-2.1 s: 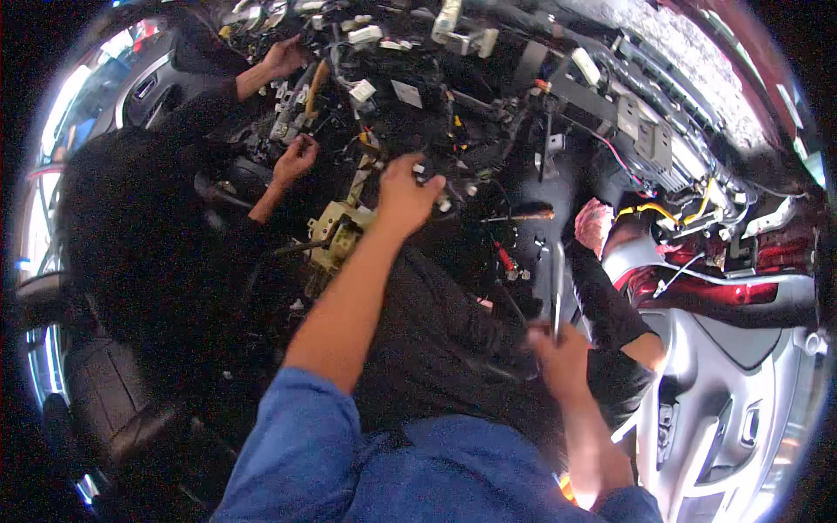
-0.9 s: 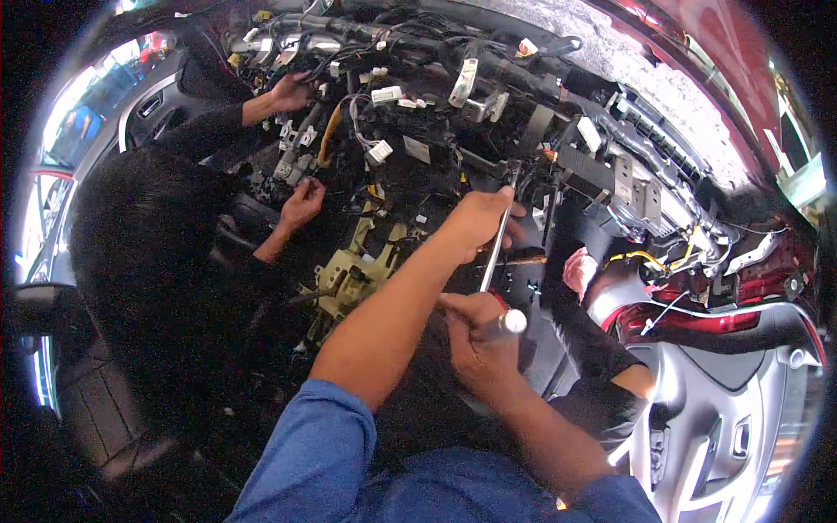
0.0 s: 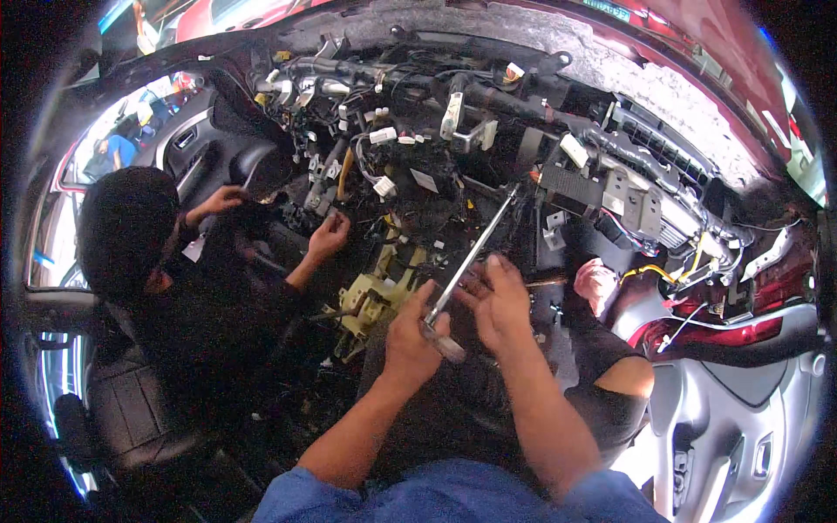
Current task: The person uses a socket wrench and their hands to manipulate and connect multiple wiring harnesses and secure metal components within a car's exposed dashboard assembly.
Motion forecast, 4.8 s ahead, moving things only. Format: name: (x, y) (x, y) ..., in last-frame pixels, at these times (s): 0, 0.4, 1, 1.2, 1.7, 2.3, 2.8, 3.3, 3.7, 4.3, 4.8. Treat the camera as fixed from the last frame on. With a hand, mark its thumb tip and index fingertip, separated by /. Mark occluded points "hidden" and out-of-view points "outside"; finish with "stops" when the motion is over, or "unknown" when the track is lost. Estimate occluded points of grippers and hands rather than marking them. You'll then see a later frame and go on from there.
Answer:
chrome socket wrench with long extension: (464, 265) (469, 275) (465, 270) (470, 273) (475, 257) (470, 254) (463, 270) (484, 262) (492, 262) (474, 261) (480, 262)
left hand: (443, 314)/(428, 283) (454, 325)/(436, 284) (443, 316)/(414, 262) (451, 307)/(423, 265) (442, 282)/(425, 251) (458, 302)/(472, 287) (463, 323)/(454, 289) (473, 318)/(452, 296) (481, 314)/(465, 300) (468, 320)/(452, 299) (464, 320)/(455, 300)
right hand: (493, 255)/(493, 250) (491, 244)/(476, 243) (500, 226)/(475, 227) (503, 210)/(481, 216) (447, 279)/(448, 280) (507, 277)/(490, 271) (479, 341)/(487, 320) (480, 300)/(460, 289) (484, 303)/(479, 296) (464, 307)/(453, 292) (473, 308)/(463, 294)

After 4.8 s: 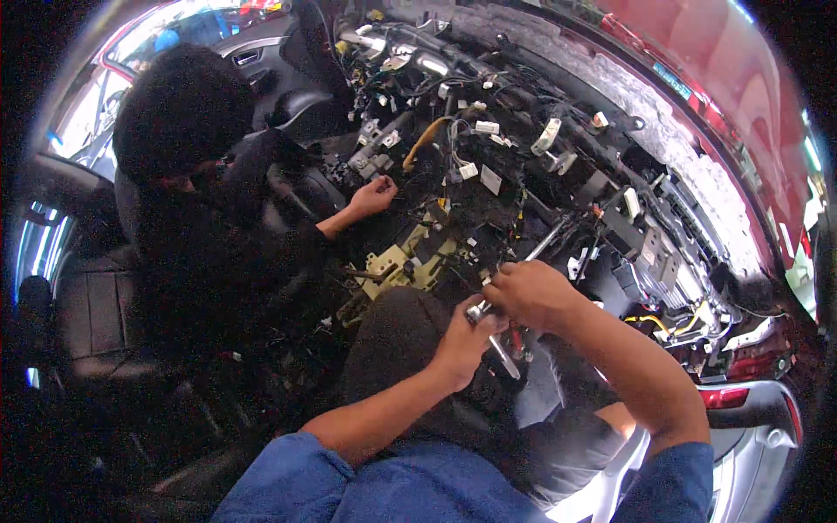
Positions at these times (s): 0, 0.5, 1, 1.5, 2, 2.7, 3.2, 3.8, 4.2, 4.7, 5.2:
chrome socket wrench with long extension: (522, 267) (520, 263) (521, 262) (515, 261) (514, 262) (514, 261) (518, 265) (515, 255) (511, 252) (510, 258) (503, 265)
left hand: (492, 314)/(485, 294) (492, 309)/(485, 292) (494, 308)/(484, 292) (489, 301)/(479, 285) (488, 304)/(480, 288) (486, 305)/(479, 285) (492, 311)/(486, 291) (481, 304)/(479, 291) (477, 300)/(476, 288) (480, 302)/(480, 294) (483, 321)/(473, 304)
right hand: (505, 305)/(500, 290) (503, 302)/(497, 284) (501, 295)/(499, 281) (493, 294)/(491, 276) (498, 298)/(496, 284) (496, 298)/(493, 283) (499, 304)/(494, 290) (484, 297)/(484, 285) (477, 295)/(481, 286) (479, 295)/(483, 287) (546, 299)/(553, 283)

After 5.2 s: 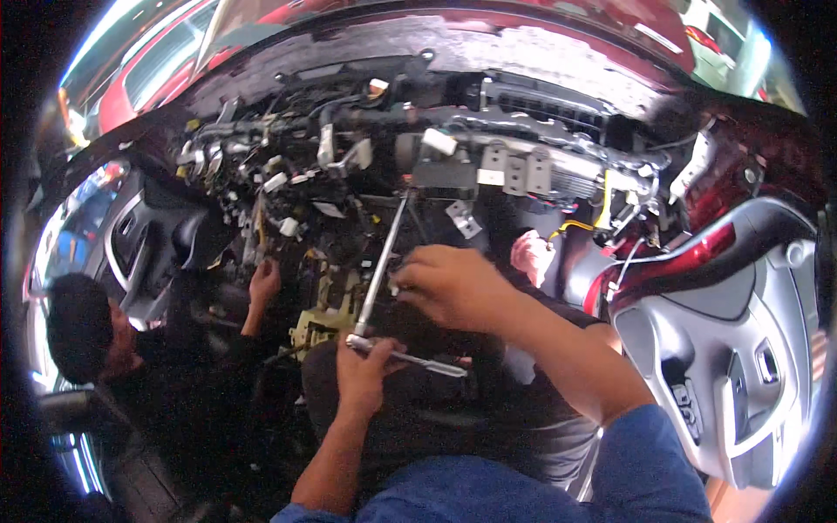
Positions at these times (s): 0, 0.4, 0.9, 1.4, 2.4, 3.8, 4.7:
chrome socket wrench with long extension: (377, 280) (383, 285) (383, 287) (379, 286) (390, 280) (356, 331) (358, 323)
black wiring harness bundle: hidden hidden hidden hidden hidden (510, 230) (529, 220)
left hand: (388, 339)/(375, 328) (394, 337)/(383, 330) (359, 311)/(388, 290) (365, 317)/(386, 291) (377, 316)/(384, 291) (318, 387)/(340, 363) (318, 375)/(340, 351)
right hand: (409, 295)/(405, 277) (452, 337)/(453, 310) (428, 369)/(451, 362) (422, 371)/(449, 363) (426, 364)/(439, 358) (501, 280)/(502, 278) (501, 245)/(499, 241)

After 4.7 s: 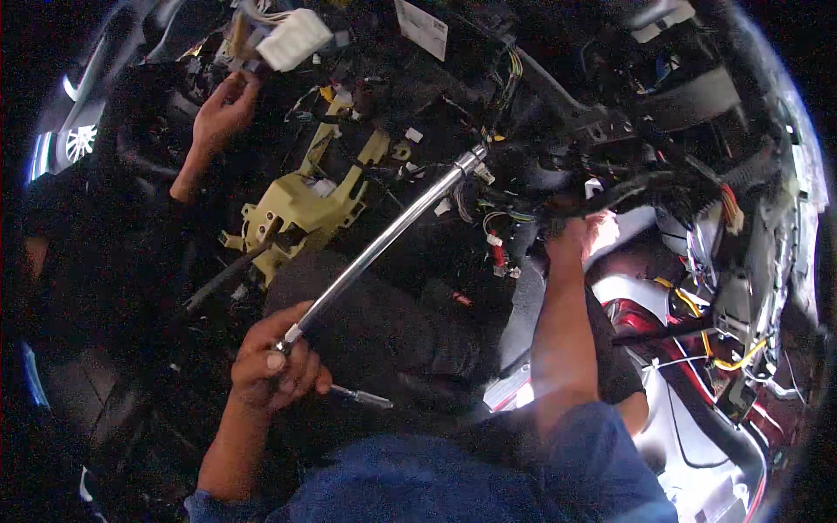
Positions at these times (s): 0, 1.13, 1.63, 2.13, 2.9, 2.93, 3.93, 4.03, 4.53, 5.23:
chrome socket wrench with long extension: (364, 261) (363, 282) (357, 281) (363, 284) (360, 286) (360, 284) (398, 275) (422, 262) (437, 234) (439, 226)
black wiring harness bundle: (612, 196) (595, 182) (587, 176) (584, 172) (582, 172) (582, 171) (589, 176) (584, 173) stops
left hand: (277, 355)/(316, 298) (278, 367)/(320, 310) (278, 366)/(321, 309) (283, 368)/(325, 309) (284, 367)/(322, 308) (284, 367)/(323, 308) (315, 352)/(357, 290) (346, 336)/(385, 274) (361, 291)/(406, 248) (375, 277)/(411, 243)
right hand: (569, 199)/(569, 192) (587, 145)/(571, 125) (584, 138)/(579, 126) (590, 140)/(574, 124) (590, 129)/(572, 115) (589, 129)/(571, 116) (566, 157)/(554, 138) (568, 162)/(555, 143) (566, 158)/(551, 145) (569, 152)/(547, 132)

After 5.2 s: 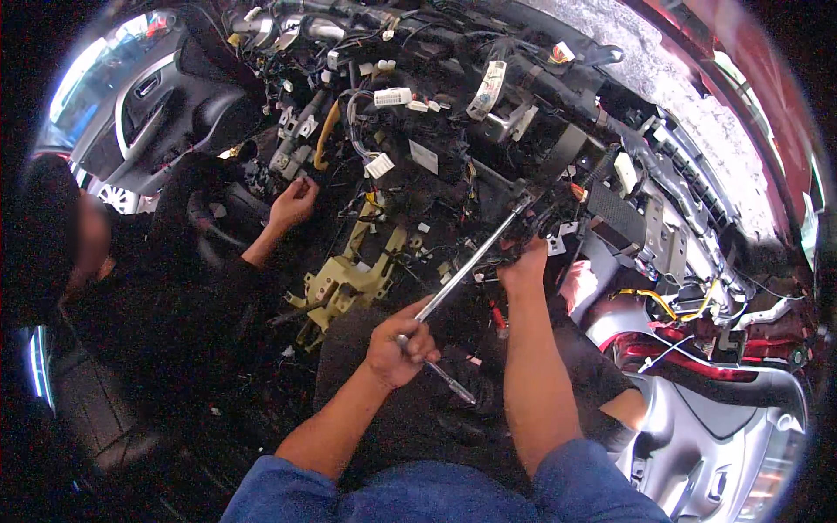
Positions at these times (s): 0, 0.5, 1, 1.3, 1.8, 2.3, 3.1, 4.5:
chrome socket wrench with long extension: (458, 277) (480, 288) (479, 287) (478, 285) (476, 280) (476, 273) (471, 273) (465, 272)
left hand: (417, 313)/(439, 293) (464, 346)/(457, 298) (468, 352)/(439, 295) (462, 345)/(432, 290) (464, 340)/(436, 289) (464, 337)/(442, 287) (453, 326)/(442, 300) (451, 330)/(439, 300)
right hand: (538, 216)/(521, 206) (519, 270)/(510, 267) (491, 274)/(488, 259) (468, 333)/(443, 310) (459, 325)/(451, 315) (451, 320)/(445, 310) (453, 319)/(444, 308) (447, 326)/(439, 309)

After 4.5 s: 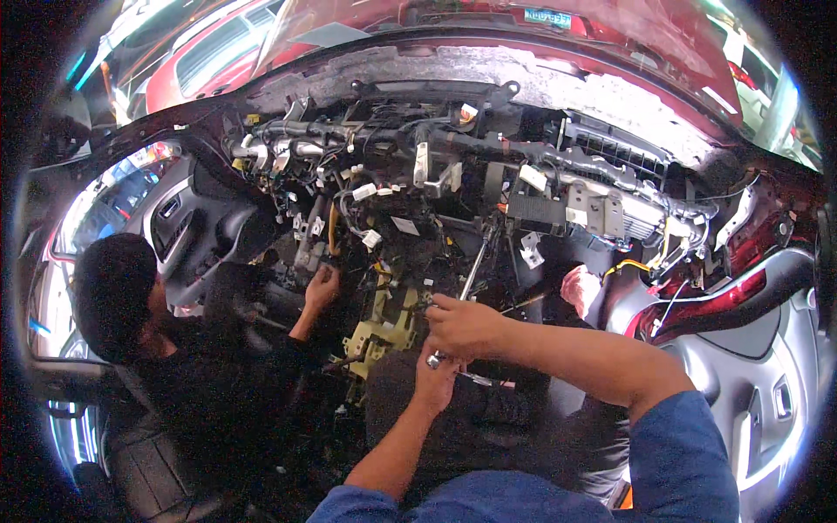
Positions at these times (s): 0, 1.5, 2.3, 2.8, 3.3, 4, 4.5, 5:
left hand: (464, 350)/(449, 331) (469, 351)/(457, 332) (470, 351)/(459, 332) (458, 353)/(449, 334) (448, 341)/(442, 324) (445, 345)/(458, 334) (445, 350)/(464, 343) (463, 357)/(468, 354)
right hand: (458, 347)/(447, 335) (459, 343)/(451, 335) (456, 339)/(450, 333) (447, 340)/(444, 332) (468, 337)/(455, 316) (485, 402)/(490, 381) (491, 387)/(497, 380) (485, 387)/(493, 384)

